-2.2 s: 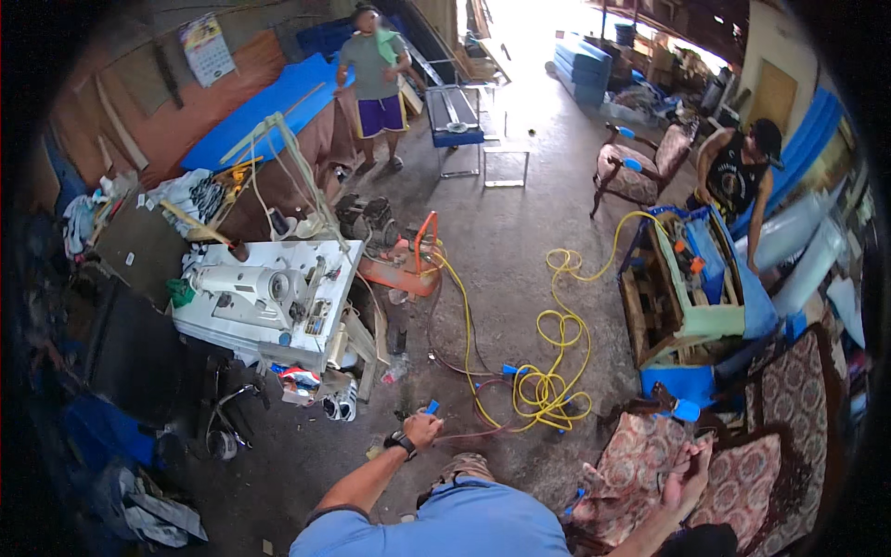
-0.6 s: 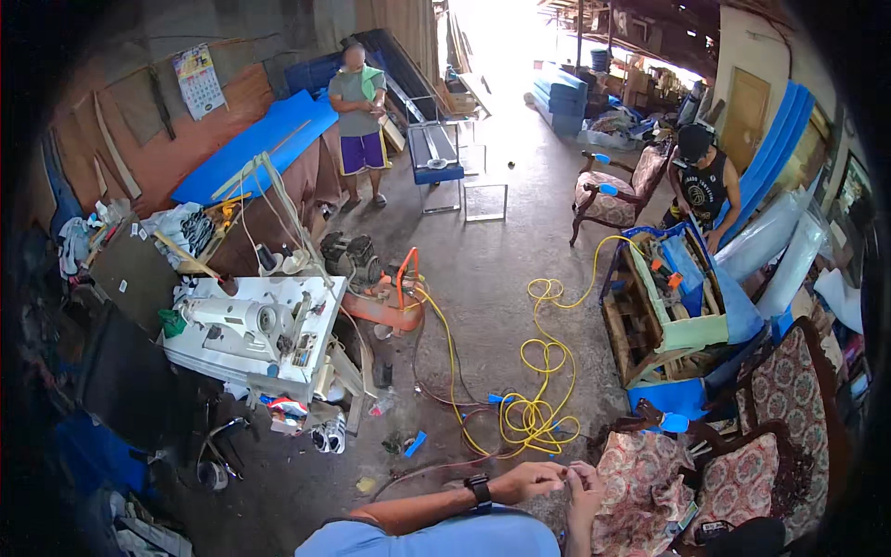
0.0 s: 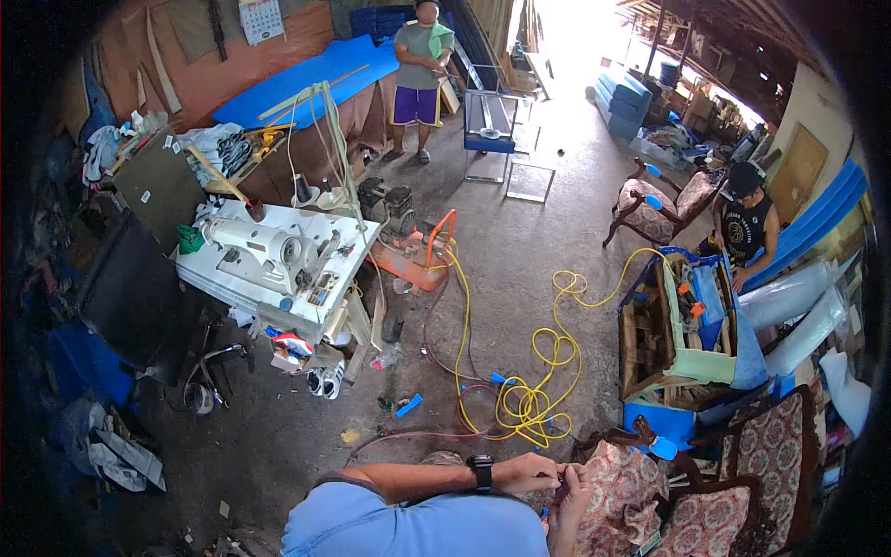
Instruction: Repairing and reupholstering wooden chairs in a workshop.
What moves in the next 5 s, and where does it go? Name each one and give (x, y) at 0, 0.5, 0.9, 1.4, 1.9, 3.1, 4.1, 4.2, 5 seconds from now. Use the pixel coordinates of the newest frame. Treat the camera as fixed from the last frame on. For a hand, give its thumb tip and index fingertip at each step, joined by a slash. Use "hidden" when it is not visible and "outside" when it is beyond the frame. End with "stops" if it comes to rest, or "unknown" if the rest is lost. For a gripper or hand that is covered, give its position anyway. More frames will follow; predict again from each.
left hand: (553, 486)/(552, 483) (551, 491)/(551, 486) (553, 491)/(557, 487) (550, 489)/(554, 483) (553, 491)/(555, 487) (517, 539)/(516, 536) outside outside outside
right hand: (572, 469)/(571, 467) (587, 474)/(584, 474) (576, 477)/(577, 475) (567, 475)/(567, 473) (577, 471)/(577, 471) outside outside outside outside

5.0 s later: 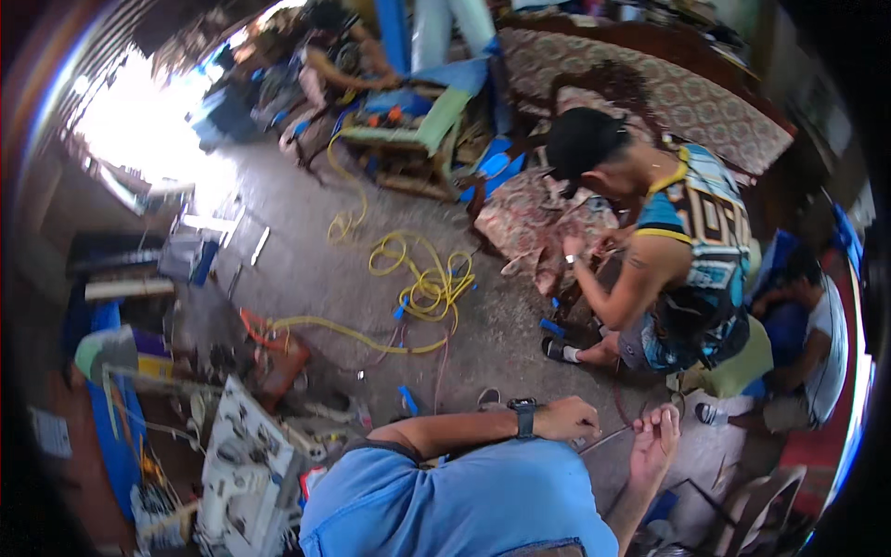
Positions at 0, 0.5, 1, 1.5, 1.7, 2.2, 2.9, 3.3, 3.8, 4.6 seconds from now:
thin orange twine: hidden hidden hidden hidden hidden hidden (688, 487) (728, 476) (757, 490) (823, 454)
long upholstery needle: (601, 441) hidden hidden hidden hidden hidden hidden (722, 479) hidden hidden
left hand: (595, 434)/(594, 432) (523, 358)/(522, 358) (479, 369)/(479, 365) (483, 368)/(484, 365) (498, 370)/(499, 366) (492, 370)/(496, 368) (668, 471)/(665, 471) (726, 465)/(722, 466) (760, 468)/(757, 470) (821, 457)/(817, 461)
right hand: (670, 415)/(667, 409) (570, 326)/(565, 326) (509, 323)/(508, 325) (551, 314)/(549, 316) (535, 332)/(533, 334) (529, 347)/(524, 345) (704, 490)/(703, 483) (727, 494)/(725, 491) (760, 504)/(761, 500) (785, 490)/(783, 489)

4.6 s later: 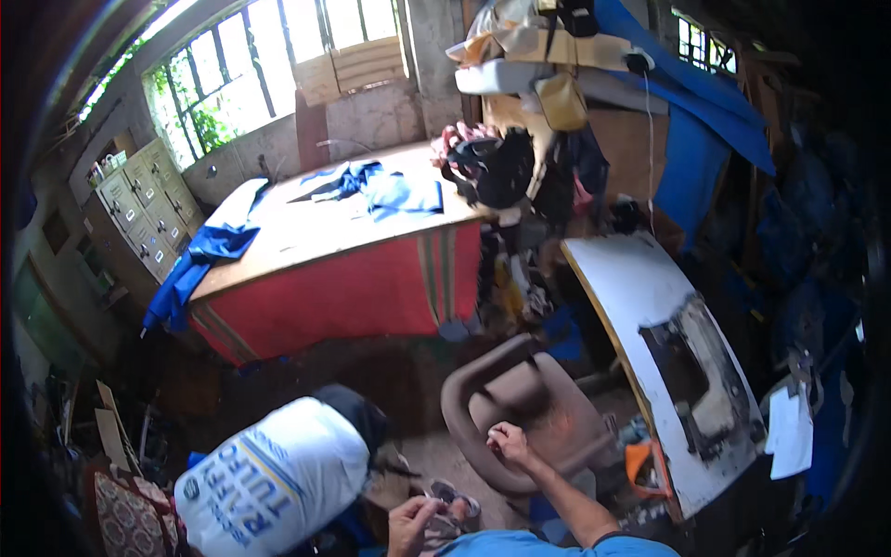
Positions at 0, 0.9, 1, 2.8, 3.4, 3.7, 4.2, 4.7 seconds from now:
yellow and black tape measure: hidden (454, 187) (454, 187) hidden (146, 227) (145, 230) (150, 237) (183, 291)
thin orange twine: (422, 492) (347, 331) (358, 321) (333, 357) (320, 358) (323, 354) (315, 350) (338, 342)
left hand: (431, 509)/(439, 509) (341, 348)/(345, 349) (354, 337)/(356, 337) (349, 347)/(352, 350) (338, 347)/(339, 348) (335, 342)/(336, 344) (329, 337)/(331, 340) (343, 324)/(346, 328)
right hand: (488, 436)/(487, 438) (454, 283)/(458, 284) (454, 243)/(457, 243) (197, 207)/(184, 181) (188, 232)/(149, 192) (188, 230)/(153, 186) (182, 239)/(155, 192) (212, 281)/(163, 306)

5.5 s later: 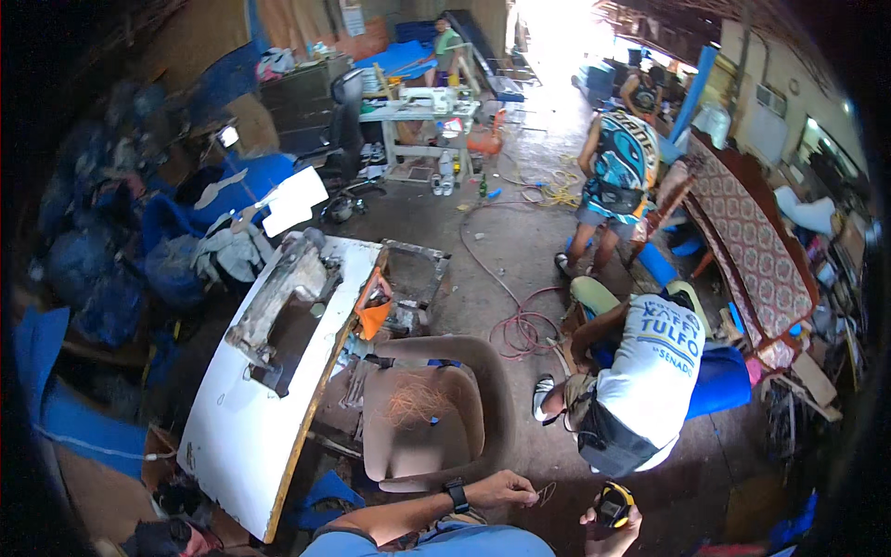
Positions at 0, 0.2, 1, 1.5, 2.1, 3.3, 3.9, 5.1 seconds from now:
yellow and black tape measure: (613, 507) (628, 541) outside hidden hidden hidden hidden hidden
thin orange twine: (546, 493) (572, 507) outside outside (599, 430) (536, 400) (440, 351) (510, 239)
left hand: (534, 498)/(531, 503) (552, 505)/(547, 511) outside outside (542, 508)/(540, 509) (511, 466)/(514, 465) (452, 431)/(453, 430) (479, 354)/(478, 359)
right hand: (642, 508)/(623, 492) (649, 539)/(632, 520) outside outside (593, 451)/(586, 447) (545, 398)/(530, 398) (447, 351)/(447, 363) (487, 273)/(486, 280)

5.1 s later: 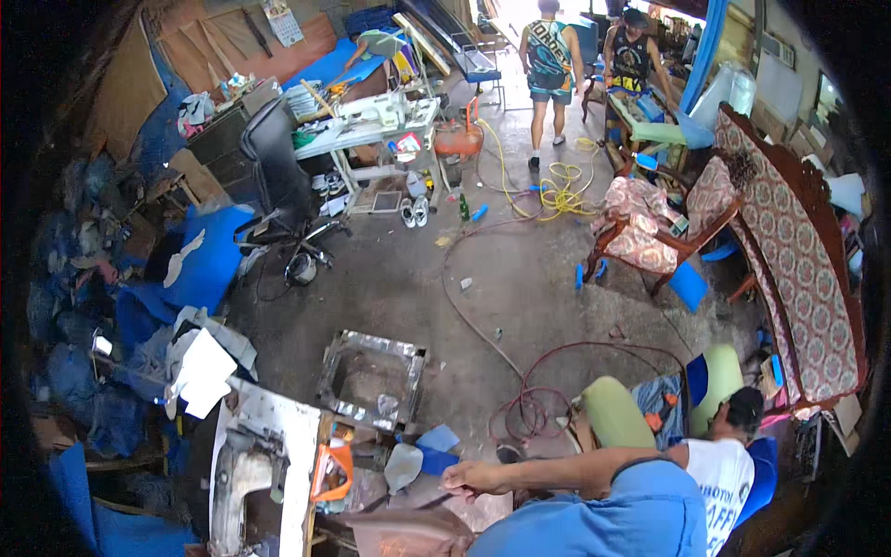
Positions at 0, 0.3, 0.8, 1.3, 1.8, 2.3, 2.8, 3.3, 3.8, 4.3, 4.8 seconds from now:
thin orange twine: (467, 455) (488, 398) (560, 295) (581, 214) (620, 181) (659, 180) (666, 152) (663, 139) (641, 132) (645, 139) (647, 144)
long upholstery needle: hidden hidden (512, 345) (511, 244) (612, 182) (639, 202) (629, 184) (634, 179) (639, 140) (644, 141) (646, 145)
left hand: (454, 536)/(454, 534) (476, 449)/(481, 452) (509, 344)/(512, 345) (493, 225)/(494, 225) (613, 183)/(617, 184) (638, 200)/(640, 207) (629, 185)/(633, 189) (625, 176)/(630, 177) (636, 143)/(640, 137) (642, 144)/(647, 139) (644, 148)/(648, 142)
right hand: (441, 486)/(443, 492) (499, 386)/(487, 386) (572, 286)/(567, 284) (595, 207)/(592, 208) (634, 183)/(633, 185) (676, 180)/(672, 180) (682, 151)/(679, 151) (677, 137)/(674, 138) (643, 134)/(646, 136) (645, 141)/(647, 144) (645, 145)/(649, 147)

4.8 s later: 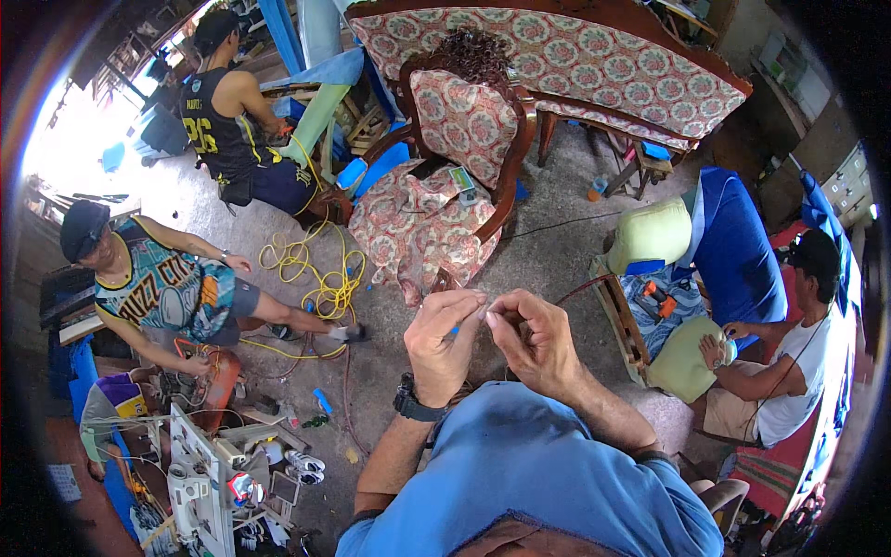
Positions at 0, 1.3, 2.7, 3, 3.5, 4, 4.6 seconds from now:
thin orange twine: (486, 311) (492, 303) (504, 351) (512, 360) (503, 346) (506, 353) (524, 411)
left hand: (480, 310)/(478, 300) (484, 302)/(483, 294) (478, 356)/(493, 341) (489, 363)/(495, 356) (479, 358)/(490, 345) (478, 361)/(493, 356) (499, 416)/(515, 413)
right hand: (494, 321)/(497, 313) (503, 310)/(504, 305) (510, 350)/(505, 353) (518, 358)/(513, 366) (517, 344)/(508, 353) (518, 362)/(510, 361) (539, 423)/(528, 419)

